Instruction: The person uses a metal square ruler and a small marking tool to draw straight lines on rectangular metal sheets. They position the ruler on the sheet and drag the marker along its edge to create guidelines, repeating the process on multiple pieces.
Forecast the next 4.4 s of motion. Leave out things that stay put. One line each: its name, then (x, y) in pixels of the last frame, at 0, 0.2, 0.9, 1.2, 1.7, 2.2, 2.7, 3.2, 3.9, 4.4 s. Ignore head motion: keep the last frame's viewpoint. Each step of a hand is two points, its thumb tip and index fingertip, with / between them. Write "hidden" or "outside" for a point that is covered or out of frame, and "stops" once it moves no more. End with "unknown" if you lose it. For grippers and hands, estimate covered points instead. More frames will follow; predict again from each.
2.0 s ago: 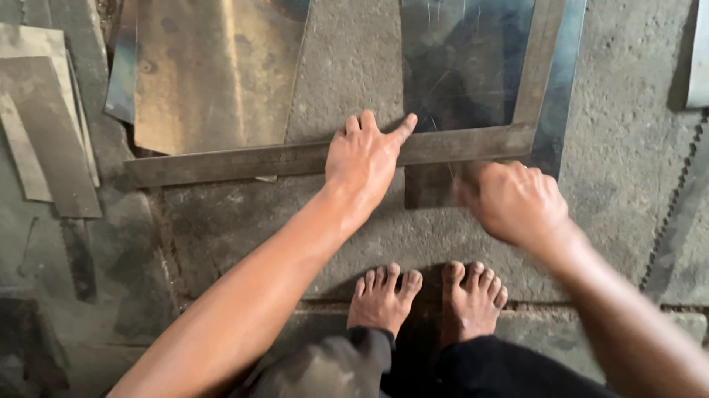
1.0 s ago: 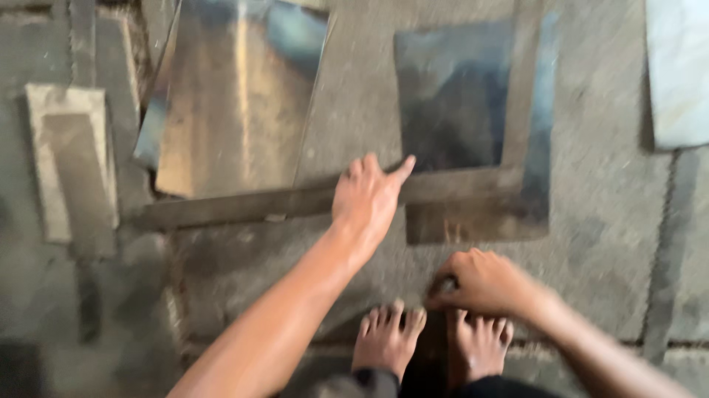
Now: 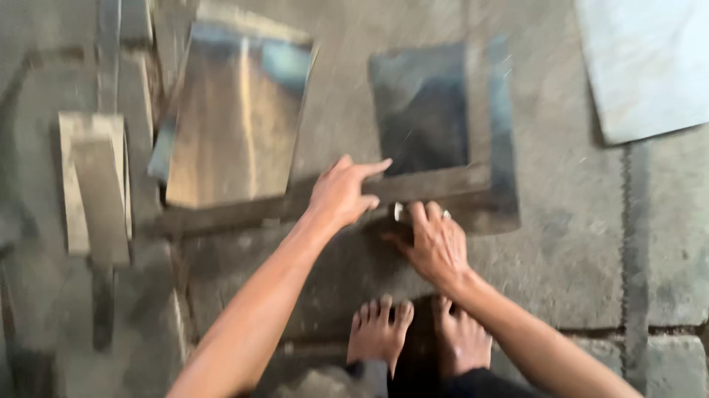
L-shaped metal square ruler: (319, 200) (346, 173) (446, 190) (453, 208) (446, 201) (449, 202) (447, 197) (445, 186) (445, 192) (446, 197)
dark blue heat-tinted metal sheet: (445, 142) (476, 122) (483, 119) stops
small flat marking tool: (401, 213) (458, 203) (515, 305) (525, 358) (521, 364) (522, 356) (493, 249) (463, 135) hidden hidden
left hand: (372, 205)/(381, 167) (371, 179)/(362, 158) (414, 134)/(391, 146) (368, 79)/(383, 65) (367, 82)/(392, 64) (362, 79)/(390, 63) (365, 81)/(387, 64) (360, 73)/(392, 55) (377, 103)/(379, 61) (410, 123)/(376, 71)
right hand: (384, 242)/(408, 217) (437, 226)/(467, 201) (501, 305)/(527, 279) (490, 326)/(528, 322) (501, 343)/(541, 329) (501, 331)/(539, 319) (521, 287)/(548, 264) (466, 157)/(457, 140) (425, 105)/(415, 43) (524, 308)/(520, 254)

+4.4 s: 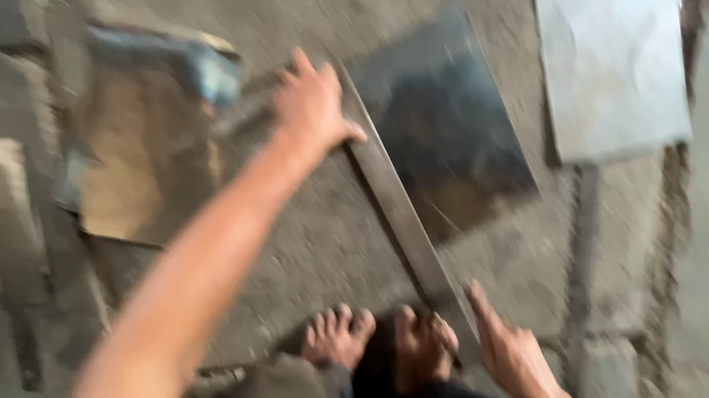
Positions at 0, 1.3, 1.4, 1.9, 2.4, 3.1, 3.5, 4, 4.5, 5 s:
L-shaped metal square ruler: (400, 216) (407, 218) (404, 211) (410, 222) (405, 207) (406, 210) (402, 204) (423, 205) (423, 204) (418, 195)
small flat marking tool: hidden hidden (478, 364) (435, 240) (384, 90) (445, 263) (471, 339) (490, 341) stops
left hand: (362, 136)/(323, 77) (310, 92)/(340, 68) (313, 89)/(342, 67) (322, 85)/(339, 67) (368, 134)/(325, 55) (365, 135)/(323, 54) (309, 83)/(325, 51) (323, 71)/(336, 45) (318, 86)/(342, 60) (329, 69)/(353, 46)
right hand: (477, 323)/(475, 270) (402, 306)/(412, 296) (402, 319)/(401, 296) (411, 295)/(436, 287) (391, 113)/(388, 92) (467, 277)/(433, 211) (464, 338)/(485, 316) (416, 299)/(434, 285) (405, 295)/(413, 286) (469, 337)/(499, 317)

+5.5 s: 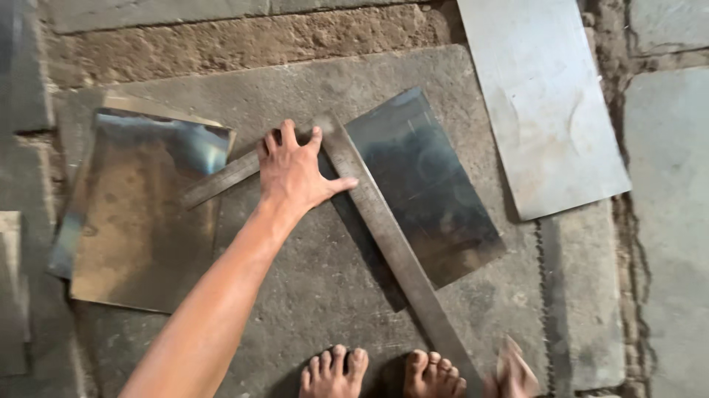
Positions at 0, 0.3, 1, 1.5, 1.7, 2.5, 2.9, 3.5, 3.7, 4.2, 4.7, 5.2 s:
dark blue heat-tinted metal sheet: (408, 199) (408, 199) (408, 199) (374, 221) (359, 231) stops
small flat marking tool: (417, 262) (378, 168) (475, 293) (432, 199) (468, 257) outside outside outside outside (435, 304) (394, 178) hidden
left hand: (348, 178)/(315, 125) (352, 187)/(317, 152) (340, 179)/(319, 136) (306, 155)/(286, 123) (319, 142)/(305, 113) (312, 141)/(336, 125) (323, 134)/(345, 125) (323, 134)/(343, 125) (317, 138)/(339, 125) (310, 139)/(335, 126) (362, 185)/(330, 120) (362, 189)/(329, 121)
right hand: (474, 353)/(485, 328) (392, 195)/(384, 151) (487, 314)/(485, 273) (414, 227)/(448, 188) (460, 276)/(478, 254) (454, 394)/(487, 384) (403, 395)/(396, 361) outside/(485, 395) (435, 396)/(464, 374) (390, 352)/(414, 337) (395, 199)/(397, 156) (442, 314)/(418, 249)

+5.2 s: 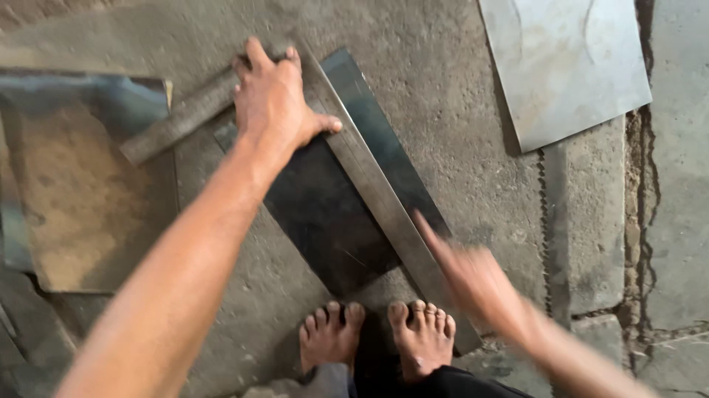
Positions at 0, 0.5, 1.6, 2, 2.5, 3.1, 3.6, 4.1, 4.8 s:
L-shaped metal square ruler: (380, 199) (382, 194) (394, 192) (395, 192) (402, 197) (397, 187) (392, 179) (479, 122) (310, 149)
small flat marking tool: hidden hidden (482, 341) (478, 334) hidden hidden (474, 287) (504, 267) (406, 138)
left hand: (338, 130)/(287, 47) (269, 67)/(279, 37) (287, 65)/(313, 45) (295, 50)/(324, 30) (289, 61)/(312, 37) (322, 108)/(305, 34) (353, 121)/(301, 13) (516, 45)/outside (313, 193)/(279, 186)
right hand: (437, 258)/(407, 193) (459, 331)/(485, 316) (459, 321)/(496, 311) (462, 327)/(492, 308) (486, 303)/(507, 287) (374, 102)/(337, 32) (490, 308)/(471, 252) (488, 238)/(491, 251) (400, 151)/(410, 152)

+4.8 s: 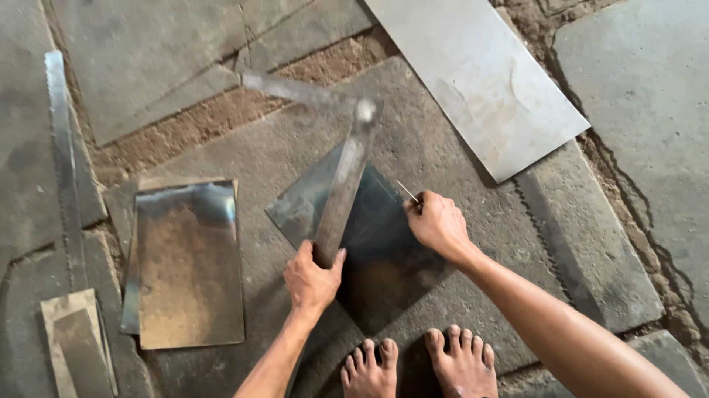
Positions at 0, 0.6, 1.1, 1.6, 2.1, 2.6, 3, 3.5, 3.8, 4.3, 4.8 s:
L-shaped metal square ruler: (336, 216) (308, 188) (329, 240) (327, 241) (326, 241) (328, 242) (334, 238) (332, 239) (333, 238) (321, 226) (301, 183)
dark blue heat-tinted metal sheet: (363, 234) (383, 192) (338, 197) stops
small flat marking tool: (409, 195) (419, 231) (407, 280) (431, 267) (457, 246) (438, 218) (452, 216) (422, 223) (424, 223) (441, 300) (440, 285)
left hand: (342, 250)/(315, 249) (308, 223)/(289, 221) (365, 231)/(345, 213) (366, 235)/(358, 211) (365, 239)/(357, 214) (367, 239)/(359, 215) (367, 236)/(359, 212) (367, 239)/(359, 216) (367, 240)/(359, 216) (355, 217)/(346, 195) (340, 181)/(329, 157)
right hand: (405, 205)/(416, 206) (399, 229)/(406, 248) (402, 288)/(393, 277) (431, 277)/(426, 250) (447, 250)/(450, 233) (440, 226)/(441, 210) (447, 248)/(456, 244) (426, 231)/(425, 216) (426, 231)/(427, 217) (430, 311)/(428, 298) (443, 292)/(440, 277)

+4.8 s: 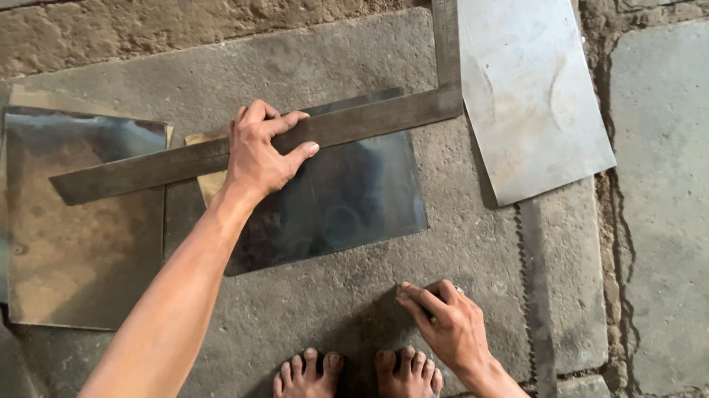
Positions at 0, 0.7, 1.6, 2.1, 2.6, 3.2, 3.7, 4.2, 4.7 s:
L-shaped metal square ruler: (264, 145) (268, 148) (274, 147) (273, 147) (277, 142) (213, 297) (220, 294) (221, 293) (223, 288)
small flat marking tool: (404, 295) (423, 219) (422, 143) (387, 150) (376, 210) (363, 275) (366, 274) (366, 276) (366, 269)
left hand: (314, 153)/(305, 119) (316, 157)/(307, 123) (319, 155)/(310, 122) (321, 156)/(312, 125) (323, 146)/(314, 113) (260, 311)/(236, 273) (237, 301)/(209, 278) (238, 304)/(209, 281) (236, 298)/(209, 273)
right hand: (406, 304)/(406, 286) (410, 222)/(418, 204) (408, 172)/(414, 167) (385, 160)/(391, 143) (383, 273)/(388, 257) (375, 281)/(361, 243) (376, 277)/(367, 240) (374, 279)/(367, 243) (377, 273)/(368, 238)

